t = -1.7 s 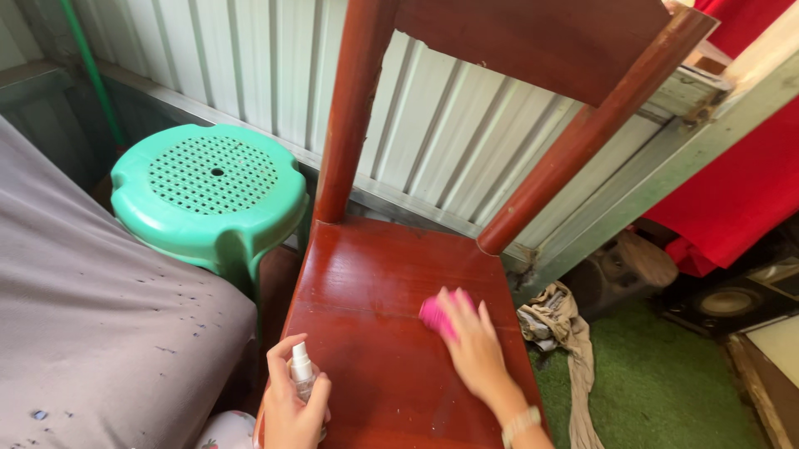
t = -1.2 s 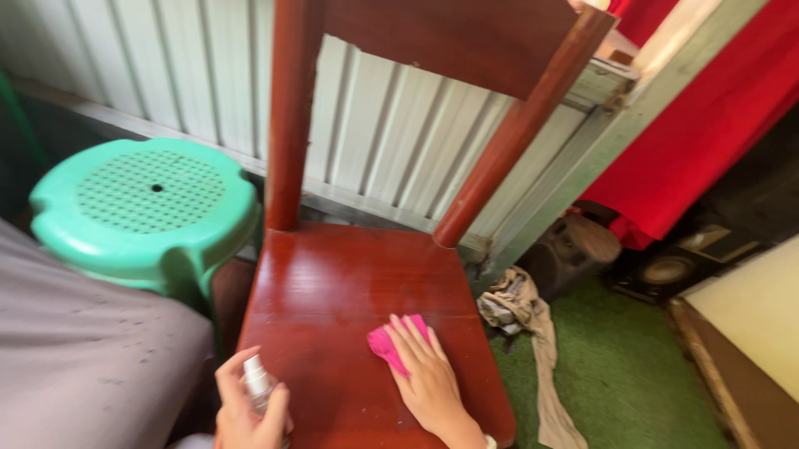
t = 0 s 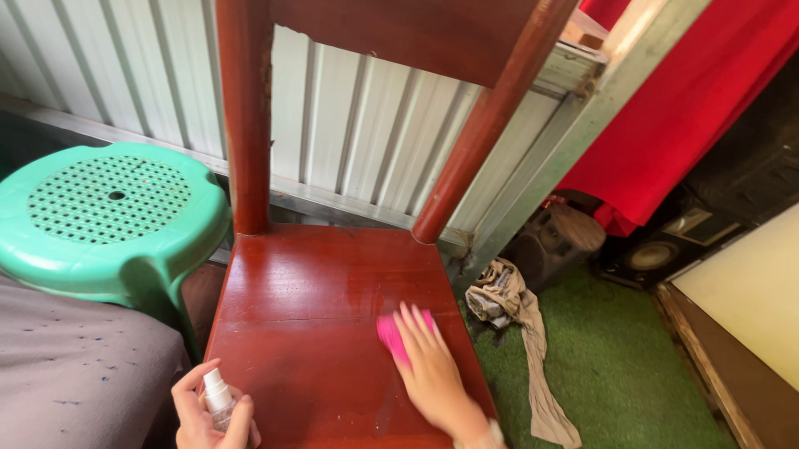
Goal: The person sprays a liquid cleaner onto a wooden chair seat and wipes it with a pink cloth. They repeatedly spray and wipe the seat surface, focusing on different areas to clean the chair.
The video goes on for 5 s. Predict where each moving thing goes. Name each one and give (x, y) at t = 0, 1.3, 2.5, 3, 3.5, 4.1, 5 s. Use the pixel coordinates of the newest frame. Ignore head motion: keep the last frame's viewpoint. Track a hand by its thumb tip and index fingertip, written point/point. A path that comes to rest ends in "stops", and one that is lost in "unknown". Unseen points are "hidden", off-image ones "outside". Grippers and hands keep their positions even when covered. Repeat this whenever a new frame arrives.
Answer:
pink cloth: (402, 333) (440, 272) (353, 280) (384, 273) (383, 317) (375, 416) (416, 423)
right hand: (399, 353)/(403, 316) (432, 275)/(446, 287) (342, 283)/(352, 270) (383, 280)/(386, 258) (387, 331)/(384, 300) (380, 406)/(374, 386) (438, 421)/(432, 391)

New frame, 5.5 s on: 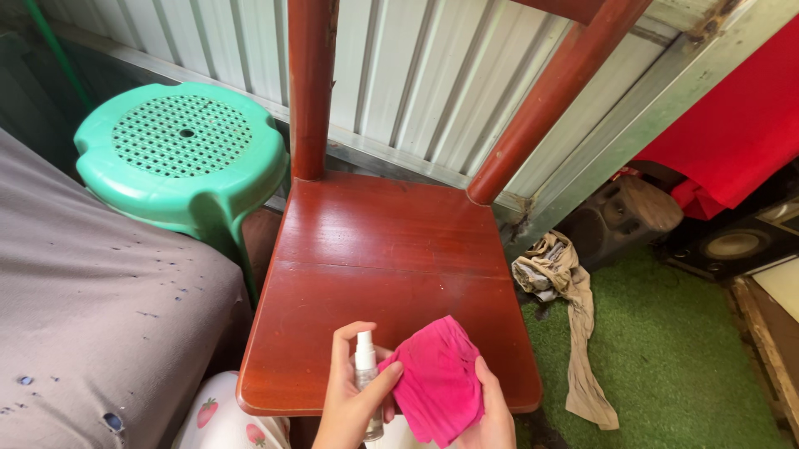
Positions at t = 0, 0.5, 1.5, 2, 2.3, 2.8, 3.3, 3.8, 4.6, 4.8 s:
pink cloth: (437, 378) (463, 376) (395, 381) (327, 388) (269, 315) (296, 293) (313, 322) (354, 389) (463, 308) (450, 311)
small clear spray bottle: (367, 377) (348, 395) (191, 428) outside outside outside outside (194, 425) (259, 402) (282, 405)
left hand: (399, 367)/(372, 325) (381, 387)/(359, 343) (220, 410)/(184, 379) (193, 440)/(152, 407) (207, 429)/(169, 394) (199, 439)/(163, 403) (200, 430)/(168, 400) (227, 406)/(186, 381) (287, 393)/(254, 369) (309, 395)/(276, 367)
right hand: (482, 360)/(446, 347) (465, 395)/(477, 349) (393, 400)/(407, 354) (340, 400)/(324, 371) (267, 343)/(266, 303) (288, 314)/(292, 279) (312, 331)/(309, 302) (350, 390)/(353, 363) (456, 320)/(468, 292) (440, 325)/(449, 298)

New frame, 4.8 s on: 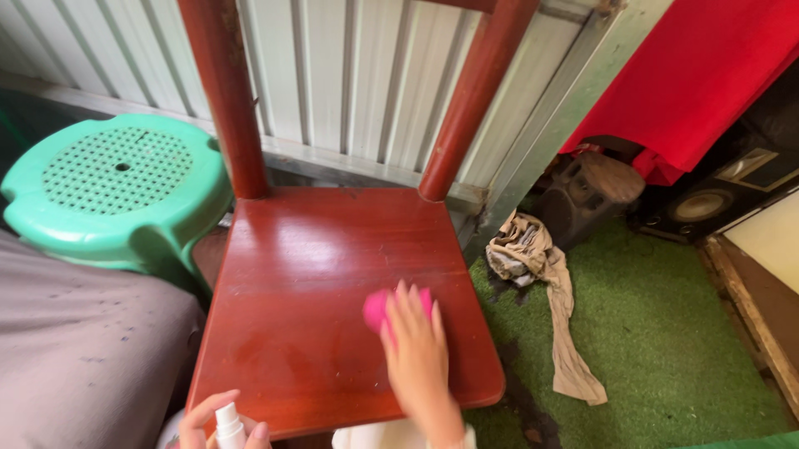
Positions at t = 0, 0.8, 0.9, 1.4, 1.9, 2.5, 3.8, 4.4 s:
pink cloth: (395, 311) (453, 383) (465, 349) (430, 374) (385, 340) (346, 287) (357, 309) (367, 310)
small clear spray bottle: (230, 430) (348, 374) (350, 371) (345, 370) (342, 368) (339, 373) (333, 378) (330, 374)
left hand: (259, 415)/(220, 392) (368, 361)/(349, 326) (370, 357)/(351, 326) (363, 359)/(345, 325) (363, 359)/(344, 329) (360, 364)/(341, 327) (353, 361)/(334, 331) (349, 359)/(330, 329)
right hand: (385, 326)/(393, 297) (444, 401)/(451, 367) (461, 360)/(467, 329) (422, 396)/(425, 361) (372, 365)/(362, 340) (354, 307)/(341, 287) (355, 325)/(354, 310) (369, 322)/(373, 312)

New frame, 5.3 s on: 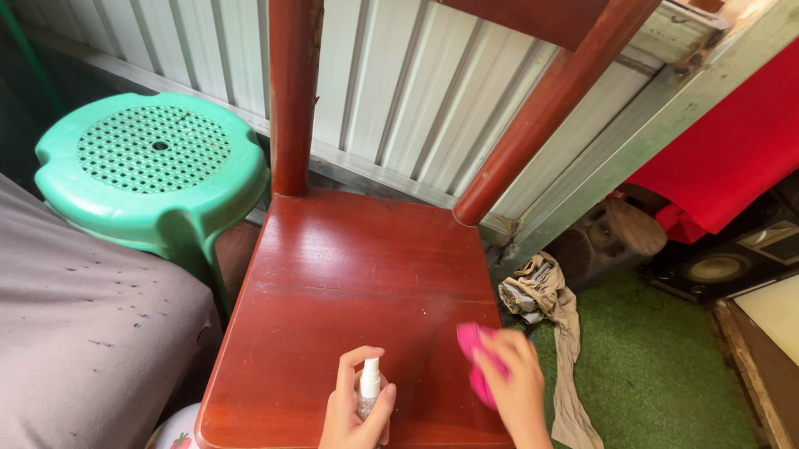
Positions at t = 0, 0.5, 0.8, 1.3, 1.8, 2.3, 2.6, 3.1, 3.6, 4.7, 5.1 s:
pink cloth: (481, 358) (460, 405) (441, 323) (456, 344) (408, 377) (399, 421) (366, 327) (382, 311) (320, 389) (199, 435) (206, 309)
small clear spray bottle: (370, 395) (371, 396) (371, 394) (317, 385) (186, 408) (210, 421) (199, 423) (157, 446) outside outside outside
left hand: (388, 394)/(377, 353) (390, 389)/(376, 354) (390, 388)/(375, 352) (343, 380)/(322, 345) (220, 403)/(186, 377) (241, 416)/(209, 385) (228, 418)/(196, 393) (186, 439)/(155, 413) outside/(129, 425) outside/(114, 438) outside
right hand: (476, 356)/(480, 341) (464, 423)/(458, 413) (441, 328)/(449, 318) (454, 340)/(463, 324) (408, 378)/(417, 361) (399, 410)/(411, 407) (367, 339)/(372, 322) (383, 312)/(387, 296) (324, 394)/(323, 373) outside/(189, 423) (195, 310)/(209, 300)

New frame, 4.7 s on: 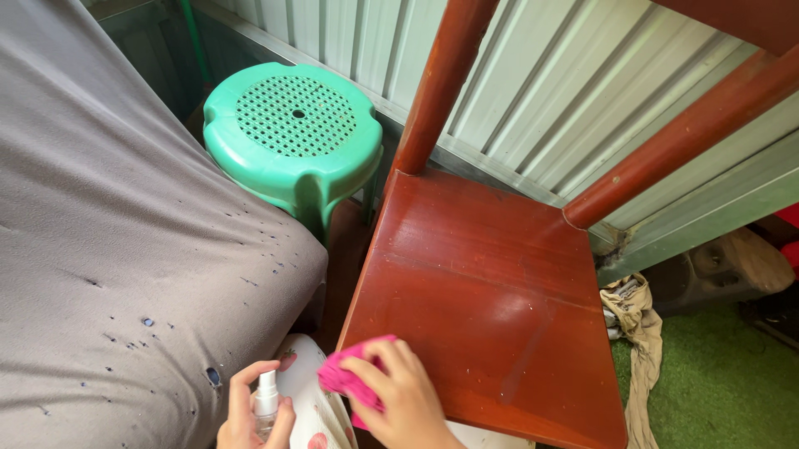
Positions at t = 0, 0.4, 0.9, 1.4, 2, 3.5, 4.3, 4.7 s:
pink cloth: (353, 373) (350, 266) (352, 279) (359, 418) (414, 418) (500, 335) (461, 349) (474, 363)
small clear spray bottle: (266, 409) (262, 418) (261, 423) (262, 417) (237, 430) (334, 426) (363, 418) (373, 319)
left hand: (285, 395)/(266, 360) (282, 410)/(265, 374) (281, 415)/(261, 381) (282, 410)/(264, 375) (261, 426)/(237, 393) (355, 423)/(342, 381) (378, 415)/(365, 380) (398, 317)/(381, 286)
right hand: (352, 389)/(347, 361) (342, 265)/(354, 258) (342, 274)/(359, 268) outside/(353, 417) (420, 445)/(405, 425) (500, 319)/(510, 308) (446, 360)/(459, 332) (463, 370)/(469, 344)

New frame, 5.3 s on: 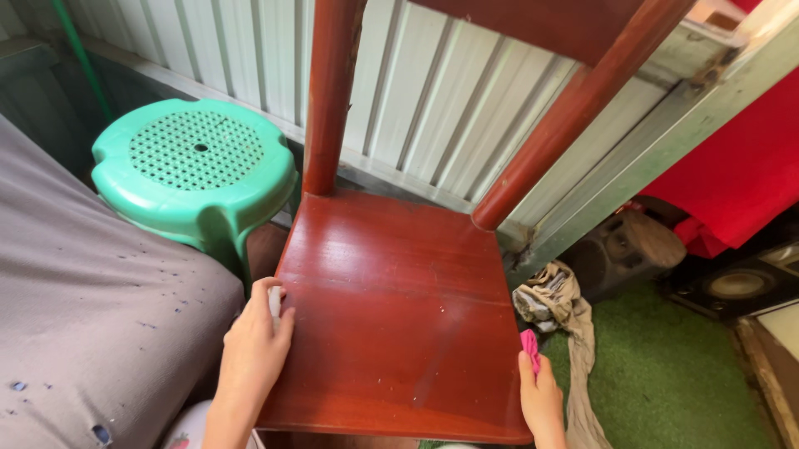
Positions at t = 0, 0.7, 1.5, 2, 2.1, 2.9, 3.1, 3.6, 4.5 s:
pink cloth: (531, 349) (538, 418) (543, 316) (432, 260) (434, 263) (423, 264) (422, 263) (422, 261) (383, 224)
small clear spray bottle: (275, 306) (255, 343) (262, 343) (366, 224) (356, 230) hidden hidden hidden (268, 207)
red-brown wooden chair: (395, 247) (409, 283) (392, 281) stops
left hand: (291, 307)/(275, 279) (266, 348)/(262, 309) (284, 342)/(283, 305) (382, 212)/(380, 197) (372, 220)/(365, 204) (394, 251)/(395, 228) (394, 251)/(394, 229) (409, 273)/(407, 249) (282, 207)/(264, 182)
right hand: (521, 355)/(527, 354) (542, 393)/(550, 392) (555, 317)/(564, 286) (454, 254)/(441, 245) (455, 256)/(443, 248) (449, 252)/(435, 243) (446, 252)/(430, 245) (445, 254)/(425, 247) (354, 236)/(360, 220)

